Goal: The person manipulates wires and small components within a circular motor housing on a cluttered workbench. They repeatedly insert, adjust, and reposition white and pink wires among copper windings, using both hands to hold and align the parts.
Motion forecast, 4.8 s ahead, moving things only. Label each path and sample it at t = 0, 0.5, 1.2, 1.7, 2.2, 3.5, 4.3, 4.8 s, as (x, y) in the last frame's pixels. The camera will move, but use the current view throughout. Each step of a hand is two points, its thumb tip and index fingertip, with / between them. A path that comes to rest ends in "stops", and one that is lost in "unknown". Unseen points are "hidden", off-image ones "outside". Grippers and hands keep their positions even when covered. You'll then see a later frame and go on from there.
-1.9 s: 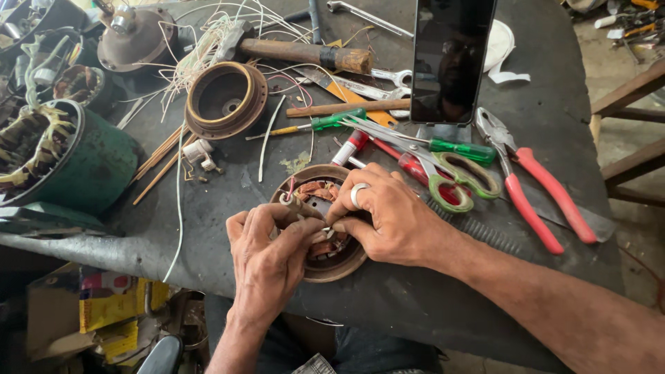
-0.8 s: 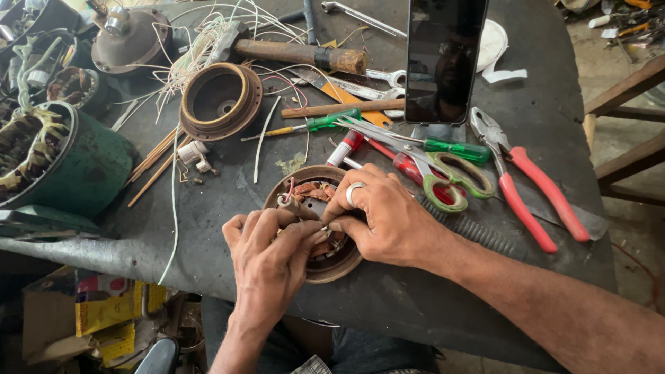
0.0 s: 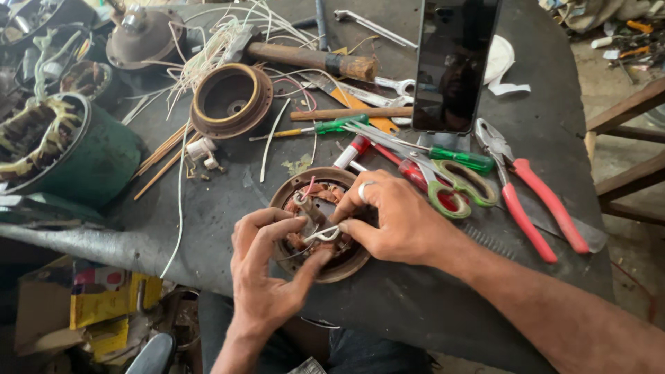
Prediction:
white sleeved motor wires: (326, 234) (313, 238) (316, 228) (318, 225) (317, 219) (324, 229) (328, 229) (330, 233)
left hand: (324, 251)/(301, 221) (311, 244)/(309, 224) (315, 232)/(307, 227) (303, 229)/(297, 218) (306, 228)/(296, 223) (308, 234)/(300, 228) (322, 229)/(320, 217) (319, 240)/(328, 222)
right hand: (345, 228)/(338, 217) (324, 241)/(319, 227) (325, 236)/(321, 223) (351, 230)/(335, 207) (341, 214)/(336, 204) (348, 222)/(340, 208) (339, 227)/(338, 217) (339, 229)/(338, 217)

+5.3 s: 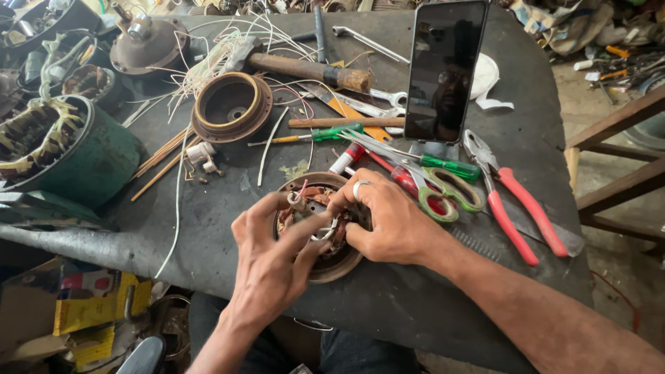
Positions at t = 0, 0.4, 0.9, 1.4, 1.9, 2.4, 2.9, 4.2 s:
white sleeved motor wires: (325, 232) (310, 229) (304, 230) (315, 227) (314, 226) (315, 224) (316, 223) (307, 229)
left hand: (319, 249)/(320, 222) (303, 238)/(297, 225) (303, 234)/(296, 223) (300, 231)/(290, 224) (300, 230)/(293, 225) (305, 232)/(294, 229) stops
right hand: (351, 229)/(335, 213) (317, 245)/(310, 221) (309, 238)/(307, 226) (341, 215)/(328, 195) (330, 225)/(335, 212) (323, 223)/(332, 216) (334, 221)/(337, 211) (315, 236)/(313, 229)

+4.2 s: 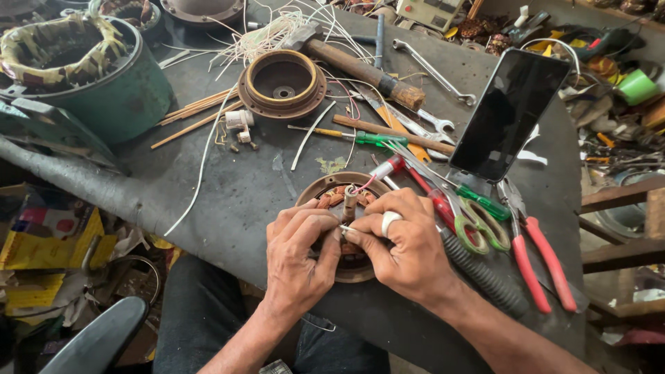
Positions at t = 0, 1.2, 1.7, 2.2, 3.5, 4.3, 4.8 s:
white sleeved motor wires: (345, 229) (358, 227) (353, 228) (349, 231) (354, 222) (358, 226) (362, 235)
left hand: (337, 233)/(336, 225) (337, 226)/(334, 220) (333, 231)/(326, 223) (342, 227)/(328, 221) (336, 222)/(334, 212) (331, 229)/(337, 207) (344, 247)/(349, 228)
right hand: (352, 238)/(353, 230) (376, 234)/(381, 217) (372, 232)/(381, 219) (364, 235)/(371, 223) (366, 230)/(371, 212) (384, 235)/(372, 214) (380, 238)/(367, 219)

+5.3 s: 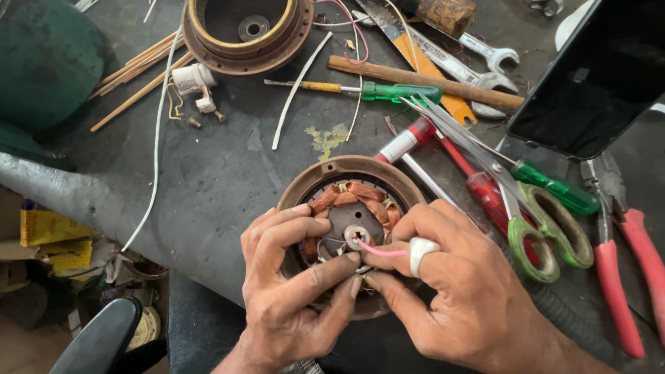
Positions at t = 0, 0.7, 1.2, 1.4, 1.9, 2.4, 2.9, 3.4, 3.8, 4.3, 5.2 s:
grey lead wire: hidden (330, 238) (328, 240) (324, 244) (334, 246) (374, 246) (391, 244) (397, 233) (395, 235) (400, 241) (396, 243)
pink lead wire: (381, 251) (381, 251) (381, 251) (383, 247) (390, 252) (388, 264) (378, 259) (378, 259) (378, 259) (376, 252) (385, 251)
left hand: (354, 283)/(352, 259) (356, 276)/(353, 260) (349, 281)/(345, 263) (351, 283)/(348, 263) (357, 282)/(354, 264) (355, 280)/(354, 267) (354, 278)/(355, 267) (350, 279)/(351, 266) (349, 280)/(348, 267) (350, 281)/(349, 270) (354, 281)/(352, 273)
right hand: (376, 285)/(371, 253) (393, 262)/(380, 235) (383, 221)/(343, 199) (376, 241)/(346, 229) (383, 239)/(385, 235) (399, 233)/(399, 233) (435, 239)/(449, 228) (451, 230)/(454, 202) (390, 261)/(401, 237) (404, 244)/(406, 230) (399, 245)/(391, 234)

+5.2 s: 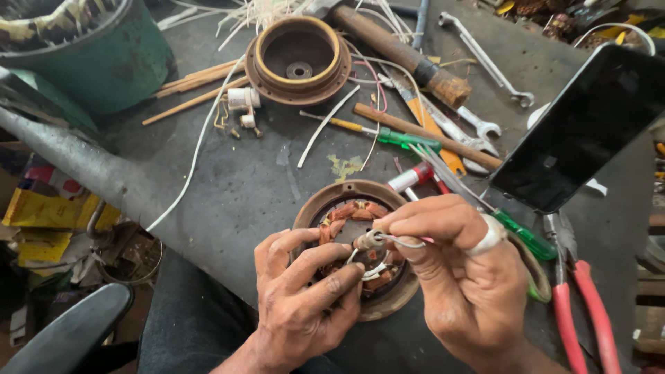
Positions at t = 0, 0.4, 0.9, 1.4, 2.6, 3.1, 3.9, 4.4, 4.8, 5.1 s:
white sleeved motor wires: (373, 272) (373, 270) (370, 271) (359, 273) (369, 274) (369, 279) (356, 283) (363, 277) (368, 272) (371, 268)
grey lead wire: (403, 239) (413, 232) (379, 237) hidden hidden hidden (379, 222) stops
pink lead wire: (397, 240) (383, 235) (377, 237) hidden hidden hidden (377, 219) stops
left hand: (357, 280)/(359, 269) (353, 282)/(356, 266) (352, 281)/(356, 265) (346, 288)/(340, 258) (348, 273)/(345, 254) (339, 275)/(312, 246) (342, 281)/(322, 255) (335, 280)/(329, 274) (350, 284)/(339, 275) (358, 288)/(346, 276)
right hand: (406, 240)/(401, 230) (395, 241)/(394, 222) (385, 242)/(379, 219) (371, 234)/(374, 226) (374, 242)/(380, 229) (375, 245)/(382, 233) (380, 306)/(367, 280) (368, 312)/(369, 292) (377, 291)/(387, 283) (360, 294)/(394, 291)

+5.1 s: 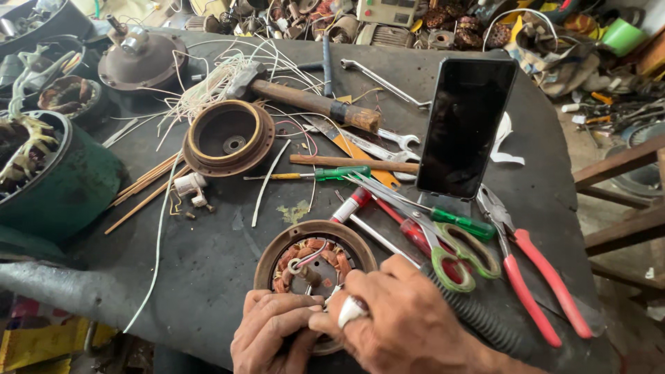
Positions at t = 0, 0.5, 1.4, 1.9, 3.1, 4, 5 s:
green-handled scissors: (424, 223) (430, 226) (440, 215) (412, 316) (410, 229) (378, 211) (378, 211)
long white insulation sleeve: (161, 239) (161, 239) (150, 238) (141, 199) (153, 225) stops
short white sleeve piece: hidden hidden hidden hidden (166, 299) (328, 342) (333, 269)
white sleeved motor wires: (331, 296) (327, 294) (327, 294) (327, 294) (327, 294) (327, 294) (344, 276)
left hand: (329, 319)/(311, 311) (239, 252)/(234, 244) (124, 299)/(117, 291) (95, 281)/(97, 270) (154, 312)/(148, 301) (325, 356)/(313, 339) (336, 290)/(328, 281)
right hand: (323, 324)/(354, 311) (457, 264)/(464, 233) (477, 249)/(488, 231) (381, 311)/(386, 291) (414, 281)/(454, 251) (343, 326)/(337, 321) (372, 264)/(350, 259)

